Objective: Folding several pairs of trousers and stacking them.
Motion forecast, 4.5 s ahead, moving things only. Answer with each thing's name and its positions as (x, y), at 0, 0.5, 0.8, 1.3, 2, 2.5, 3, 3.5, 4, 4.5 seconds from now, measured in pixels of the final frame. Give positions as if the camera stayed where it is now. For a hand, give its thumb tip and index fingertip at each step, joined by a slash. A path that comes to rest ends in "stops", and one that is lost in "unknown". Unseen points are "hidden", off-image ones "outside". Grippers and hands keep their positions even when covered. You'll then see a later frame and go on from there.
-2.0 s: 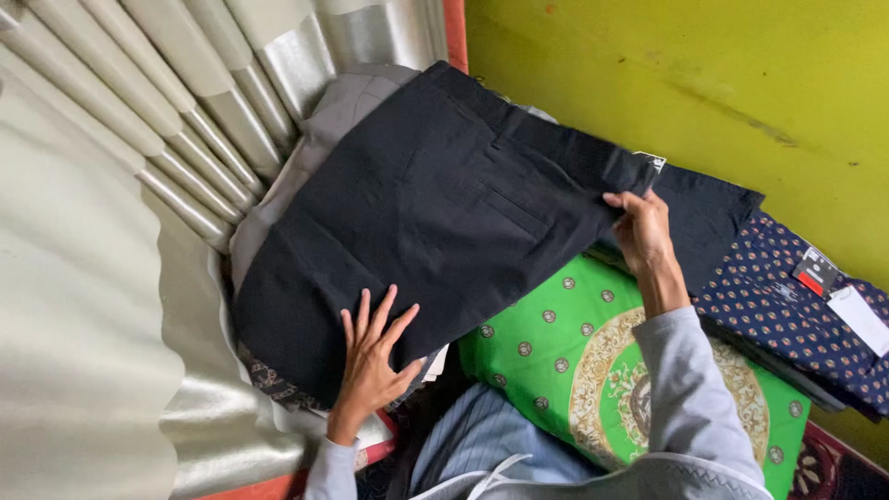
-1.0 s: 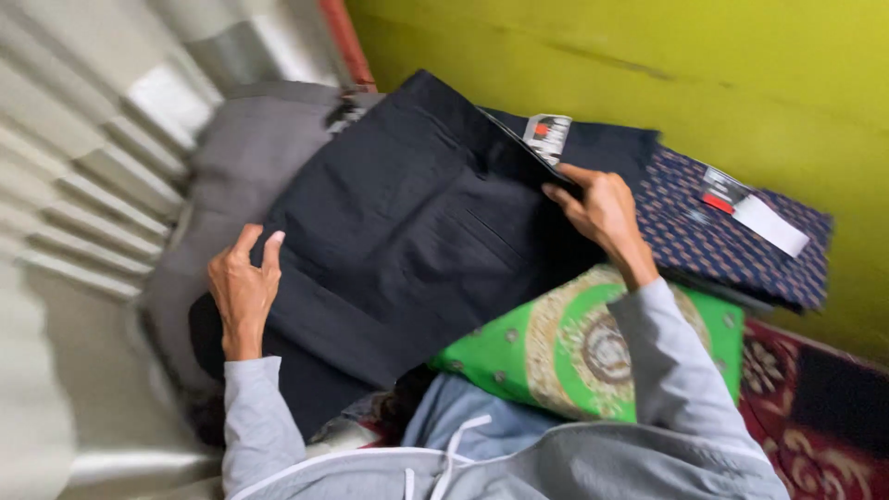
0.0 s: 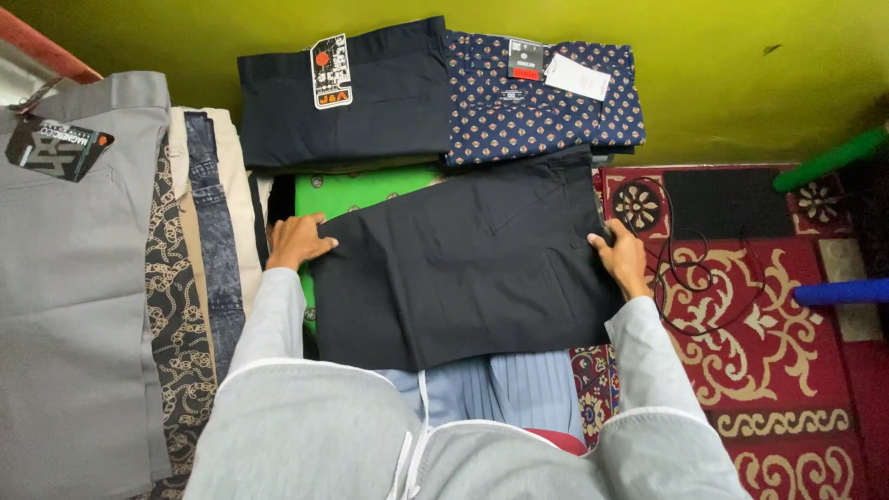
left hand: (333, 242)/(323, 231) (323, 223)/(301, 205) (310, 251)/(292, 221) (306, 280)/(285, 275) (310, 325)/(302, 328) (489, 304)/(484, 306) (353, 269)/(337, 246) (422, 260)/(415, 231) (470, 251)/(481, 231) (476, 230)/(480, 196)
right hand: (590, 239)/(601, 227) (565, 247)/(581, 223) (467, 260)/(485, 225) (370, 315)/(360, 284) (394, 285)/(393, 256) (546, 229)/(562, 208) (633, 327)/(667, 291) (532, 239)/(544, 218) stops

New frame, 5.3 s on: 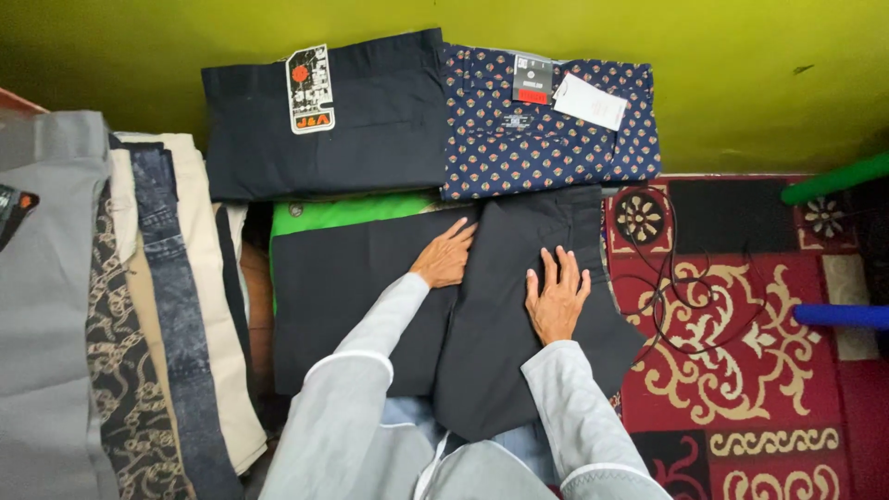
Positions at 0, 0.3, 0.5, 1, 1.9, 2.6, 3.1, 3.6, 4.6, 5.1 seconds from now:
black short trousers: (461, 303) (463, 306) (460, 304) (460, 307) (456, 324) (447, 310) (450, 307) (451, 301) (451, 301) (443, 300)
left hand: (472, 262)/(472, 253) (481, 235)/(490, 214) (452, 250)/(446, 215) (384, 338)/(371, 305) (415, 404)/(412, 374) (355, 386)/(358, 386) (330, 324)/(349, 344) (505, 407)/(506, 380) (370, 371)/(327, 351) (484, 311)/(470, 274)
right hand: (529, 271)/(543, 252) (529, 273)/(543, 253) (530, 273)/(545, 254) (530, 275)/(545, 255) (612, 319)/(612, 331) (387, 425)/(371, 384) (537, 380)/(533, 368) (524, 352)/(528, 349) (595, 352)/(613, 337) (578, 290)/(600, 264)

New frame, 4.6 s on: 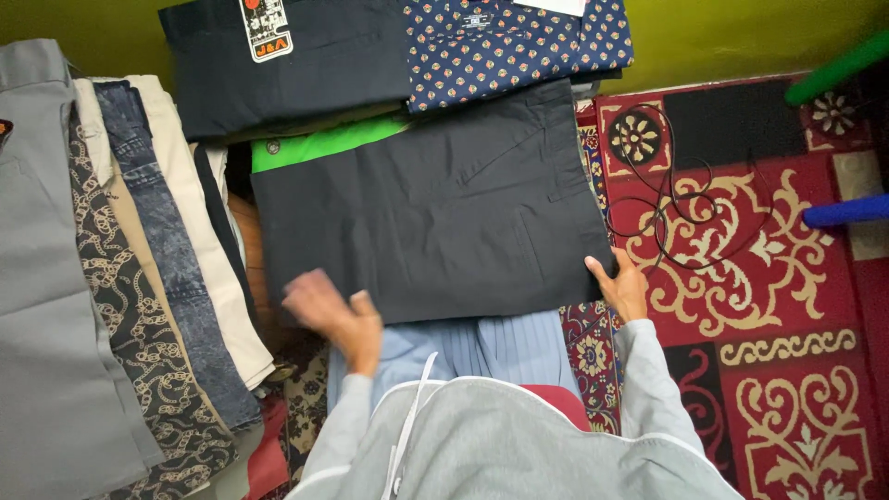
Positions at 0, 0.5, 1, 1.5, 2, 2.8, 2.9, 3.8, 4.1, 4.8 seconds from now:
left hand: (359, 288)/(317, 275) (467, 230)/(449, 195) (465, 230)/(457, 196) (458, 229)/(458, 200) (461, 229)/(458, 202) (518, 240)/(521, 204) (517, 242)/(521, 208) (514, 257)/(538, 202) (517, 258)/(539, 202) (542, 228)/(543, 209)
right hand: (583, 261)/(601, 247) (556, 196)/(576, 167) (559, 121)/(560, 112) (537, 112)/(561, 86) (565, 190)/(568, 183) (595, 212)/(583, 208) (587, 196)/(576, 191) (547, 187)/(555, 183) (545, 179)/(555, 181) (542, 176)/(549, 177)

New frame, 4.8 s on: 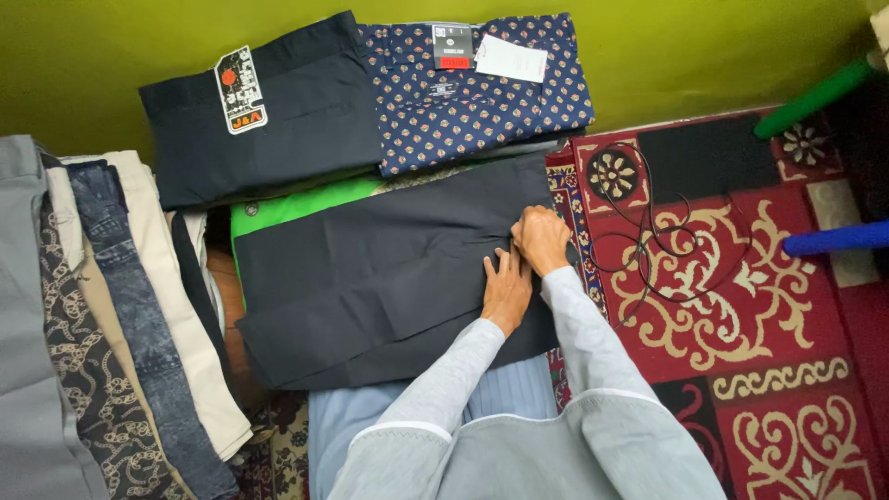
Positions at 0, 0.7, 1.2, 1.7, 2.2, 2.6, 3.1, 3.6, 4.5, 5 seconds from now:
left hand: (524, 280)/(525, 259) (522, 301)/(529, 271) (489, 253)/(493, 229) (487, 231)/(496, 217) (509, 206)/(520, 206) (515, 215)/(510, 203) (527, 220)/(525, 196) (408, 254)/(414, 248) (403, 263)/(411, 248) (474, 250)/(487, 232)
right hand: (521, 227)/(528, 227) (513, 224)/(518, 220) (518, 228)/(524, 226) (517, 225)/(523, 223) (513, 228)/(516, 218) (518, 220)/(519, 209) (476, 234)/(482, 242) (473, 230)/(480, 229) (532, 218)/(538, 216) (532, 225)/(537, 207)

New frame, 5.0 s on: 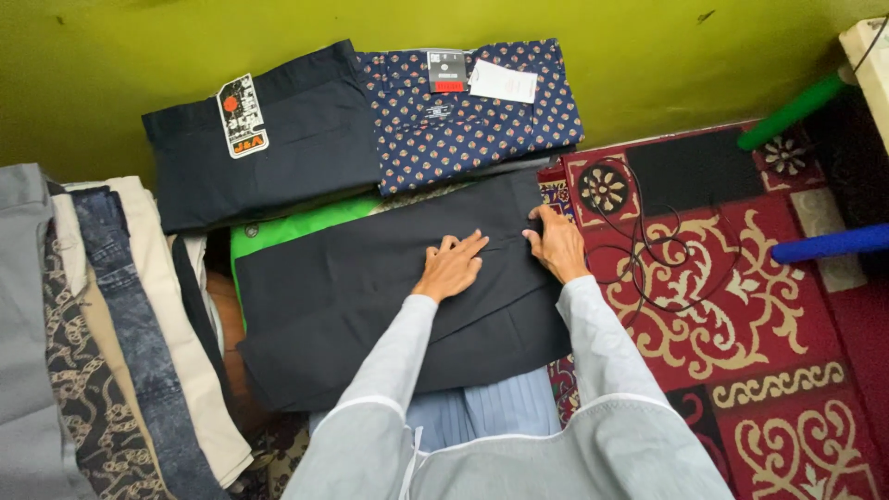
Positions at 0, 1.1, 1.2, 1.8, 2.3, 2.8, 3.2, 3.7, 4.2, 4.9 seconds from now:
left hand: (474, 261)/(485, 244) (287, 387)/(300, 367) (245, 349)/(258, 341) (250, 283)/(233, 284) (265, 292)/(237, 272) (339, 261)/(341, 219) (318, 251)/(315, 241) (403, 287)/(379, 255) (424, 245)/(399, 223) (333, 278)/(302, 262)
right hand: (528, 235)/(532, 217) (573, 263)/(555, 243) (571, 231)/(559, 216) (530, 183)/(540, 187) (512, 201)/(536, 196) (505, 216)/(517, 196) (524, 210)/(542, 189) (438, 253)/(448, 219) stops

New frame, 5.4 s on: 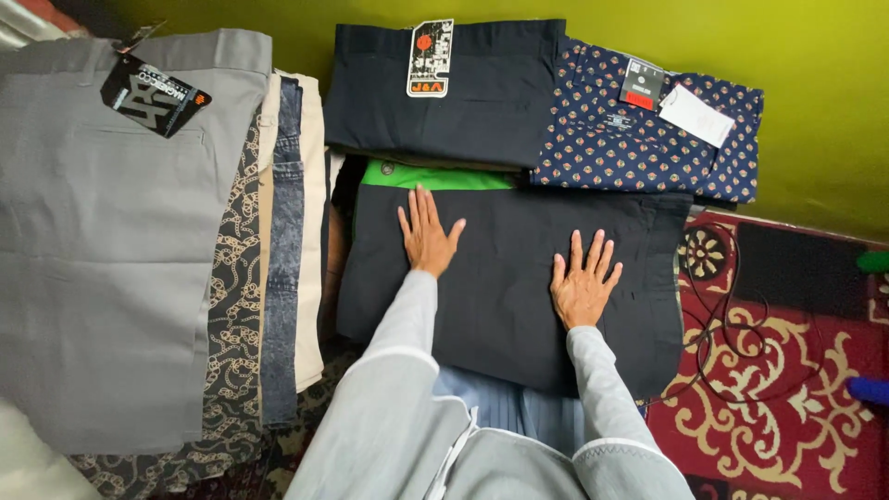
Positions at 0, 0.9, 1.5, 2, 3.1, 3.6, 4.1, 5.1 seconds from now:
black short trousers: (511, 285) (509, 285) (511, 290) (514, 297) (570, 294) (572, 291) (561, 287) (566, 283)
left hand: (465, 223)/(428, 192) (445, 267)/(431, 238) (366, 315)/(333, 309) (386, 327)/(353, 310) (494, 309)/(491, 279) (469, 220)/(482, 197) (477, 199)/(471, 190) (525, 270)/(501, 235)
right hand: (556, 257)/(576, 233) (558, 259)/(578, 234) (522, 308)/(544, 281) (445, 250)/(454, 229) (538, 337)/(561, 306) (541, 340)/(547, 315) (543, 335)/(542, 314) (543, 332)/(541, 320)

